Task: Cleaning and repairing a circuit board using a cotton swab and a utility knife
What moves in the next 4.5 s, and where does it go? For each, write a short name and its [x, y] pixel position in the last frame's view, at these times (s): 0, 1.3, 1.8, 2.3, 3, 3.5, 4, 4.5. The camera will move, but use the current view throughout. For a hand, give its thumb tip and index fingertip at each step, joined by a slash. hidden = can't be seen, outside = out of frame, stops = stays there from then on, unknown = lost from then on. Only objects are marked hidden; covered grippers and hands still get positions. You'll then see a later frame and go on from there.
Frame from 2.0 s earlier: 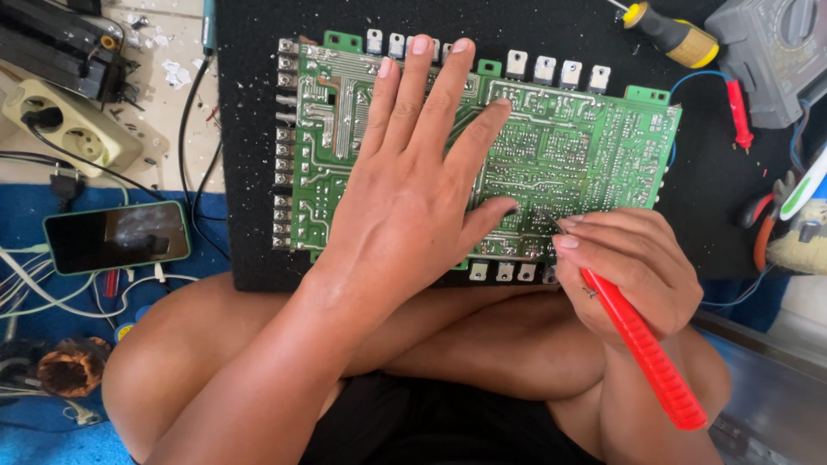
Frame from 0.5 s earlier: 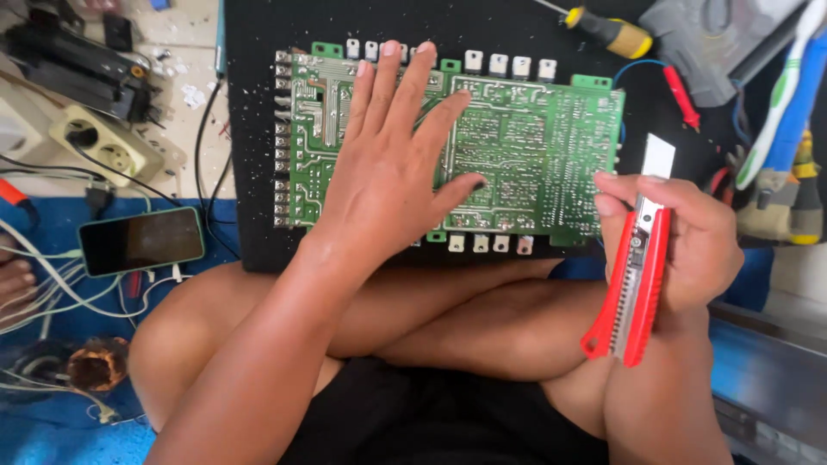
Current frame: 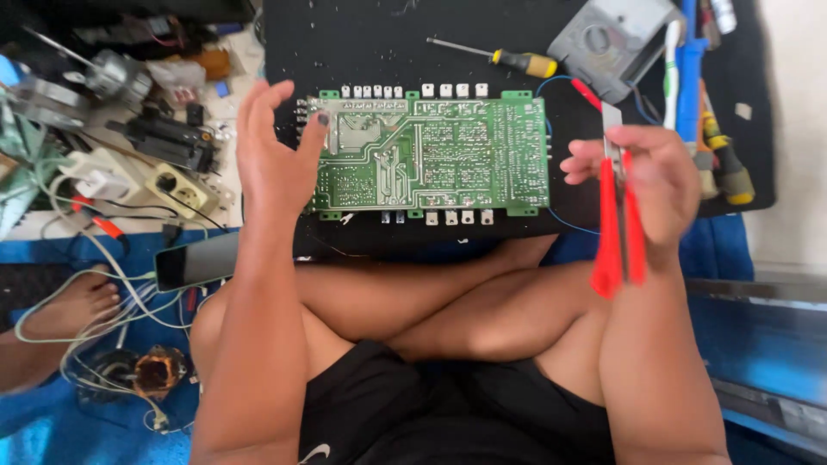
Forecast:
green circuit board: [426, 152] [420, 139] stops
red utility knife: [618, 207] [570, 133] hidden hidden hidden hidden hidden hidden
left hand: [320, 124]/[291, 94] [393, 124]/[359, 70] [425, 139]/[390, 51] [425, 141]/[391, 54] stops
right hand: [631, 167]/[618, 134] [550, 135]/[548, 121] [480, 123]/[476, 113] [477, 139]/[470, 126] [478, 137]/[467, 131] stops

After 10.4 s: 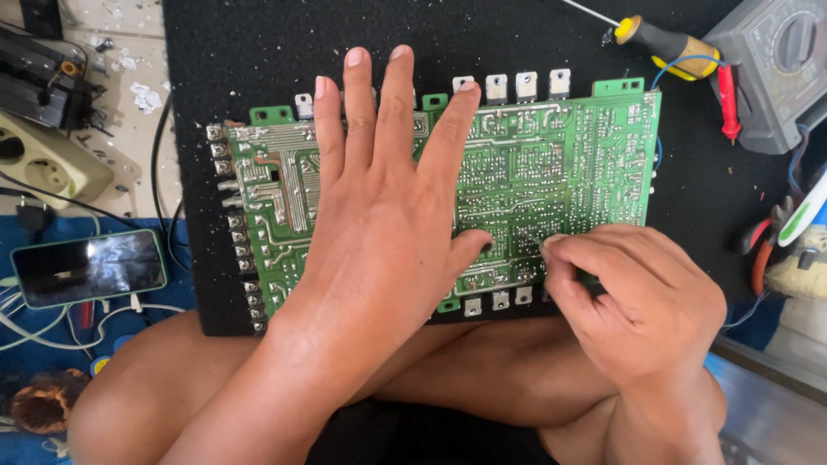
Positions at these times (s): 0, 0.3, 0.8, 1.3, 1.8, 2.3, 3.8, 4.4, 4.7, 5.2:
green circuit board: [456, 200] [456, 201] [456, 200] [457, 198] [457, 198] [457, 200] [456, 197] [453, 201] [439, 237] [464, 223]
red utility knife: hidden hidden hidden hidden hidden hidden hidden [676, 245] [701, 250] [696, 297]
left hand: [481, 232]/[462, 87] [482, 228]/[461, 85] [481, 230]/[463, 86] [482, 229]/[462, 85] [484, 230]/[464, 86] [480, 230]/[462, 86] [482, 229]/[462, 85] [476, 227]/[459, 78] [399, 169]/[324, 33] [329, 184]/[208, 70]
right hand: [562, 254]/[559, 248] [561, 253]/[558, 249] [562, 255]/[558, 249] [563, 250]/[561, 245] [564, 250]/[559, 248] [562, 254]/[559, 250] [563, 249]/[563, 241] [636, 213]/[657, 211] [666, 221]/[692, 214] [650, 291]/[654, 282]

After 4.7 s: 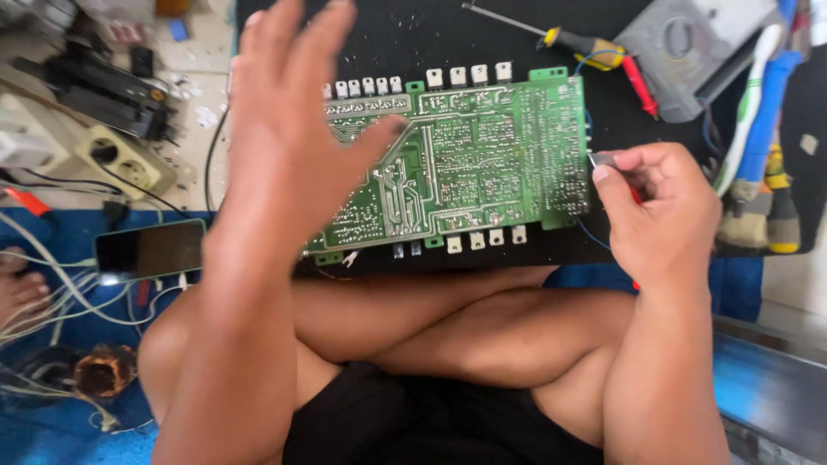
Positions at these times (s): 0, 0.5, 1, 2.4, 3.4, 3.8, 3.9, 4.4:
green circuit board: [420, 168] [441, 170] [417, 176] [375, 110] stops
red utility knife: [633, 194] [637, 236] [572, 298] [547, 206] [544, 204] [547, 198] stops
left hand: [391, 122]/[341, 18] [342, 130]/[264, 61] [354, 71]/[303, 4] [367, 159]/[375, 53] stops
right hand: [605, 175]/[622, 165] [601, 235]/[604, 228] [545, 308]/[543, 301] [437, 188]/[432, 184] [433, 190]/[425, 186] stops

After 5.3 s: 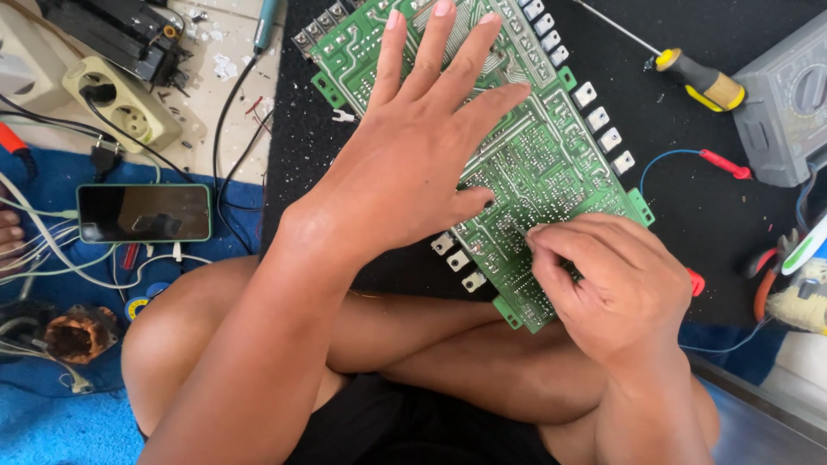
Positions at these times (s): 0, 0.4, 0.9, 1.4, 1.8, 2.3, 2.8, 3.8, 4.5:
red utility knife: [695, 282] [692, 290] [647, 277] [609, 265] [598, 261] [637, 281] [685, 306] [684, 299] [573, 273]
right hand: [547, 241]/[539, 238] [546, 243]/[538, 239] [557, 239]/[562, 232] [568, 237]/[581, 230] [562, 238]/[570, 232] [546, 249]/[545, 241] [537, 251]/[535, 245] [540, 251]/[531, 246] [541, 242]/[543, 232]

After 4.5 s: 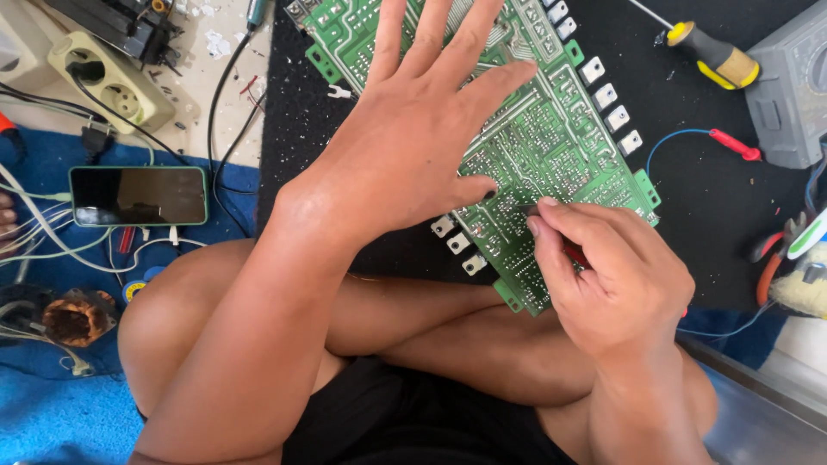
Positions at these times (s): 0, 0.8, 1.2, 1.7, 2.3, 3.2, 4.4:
red utility knife: [578, 252] [693, 298] [695, 293] [694, 287] [698, 279] stops
right hand: [544, 220]/[547, 210] [539, 230]/[536, 225] stops

